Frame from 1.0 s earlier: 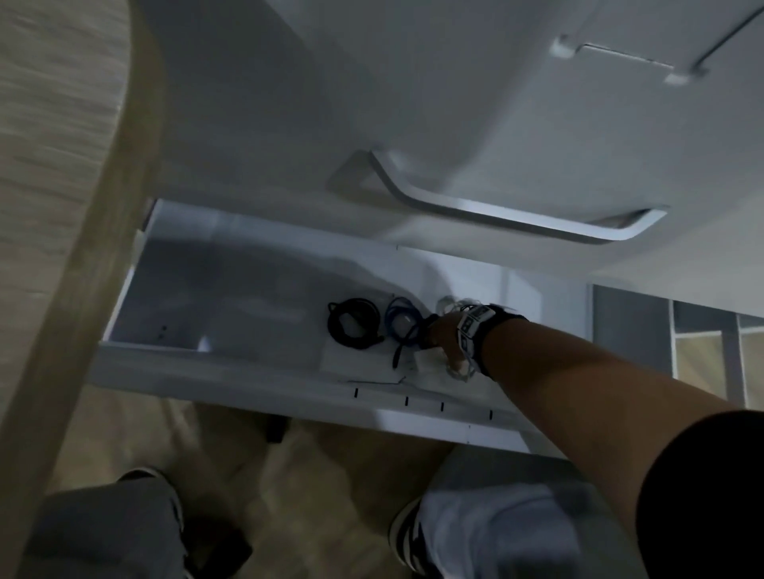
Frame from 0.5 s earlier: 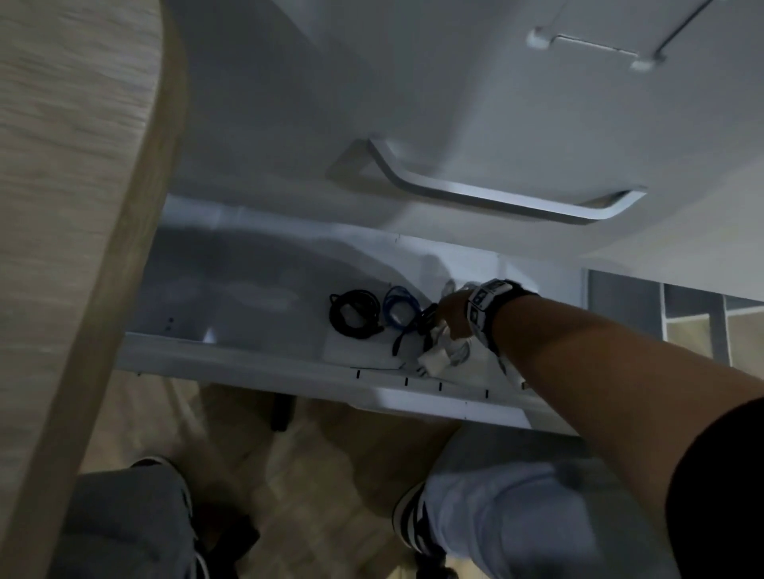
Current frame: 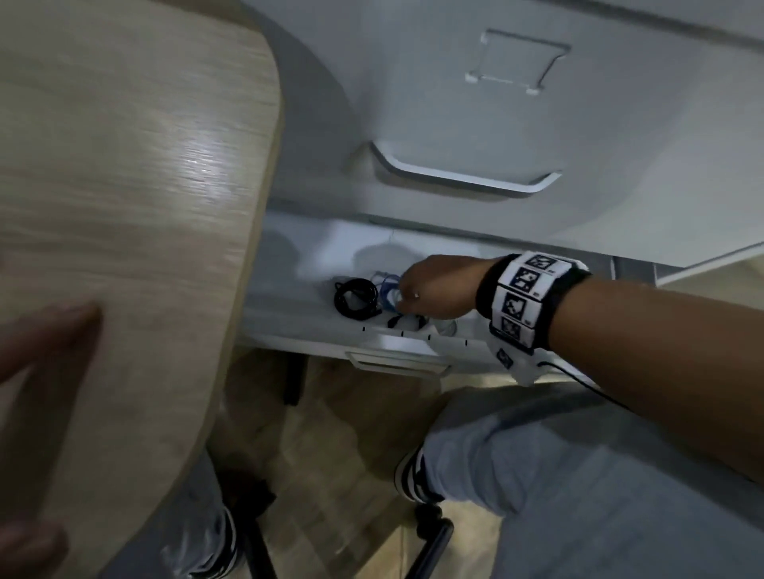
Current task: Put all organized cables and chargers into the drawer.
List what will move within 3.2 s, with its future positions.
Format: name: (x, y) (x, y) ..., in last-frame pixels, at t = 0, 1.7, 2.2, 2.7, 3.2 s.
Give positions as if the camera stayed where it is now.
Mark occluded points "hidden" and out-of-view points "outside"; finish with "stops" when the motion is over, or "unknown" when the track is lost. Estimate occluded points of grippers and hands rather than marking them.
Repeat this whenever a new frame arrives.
white lower drawer: (394, 316) hidden hidden (406, 264) (406, 264)

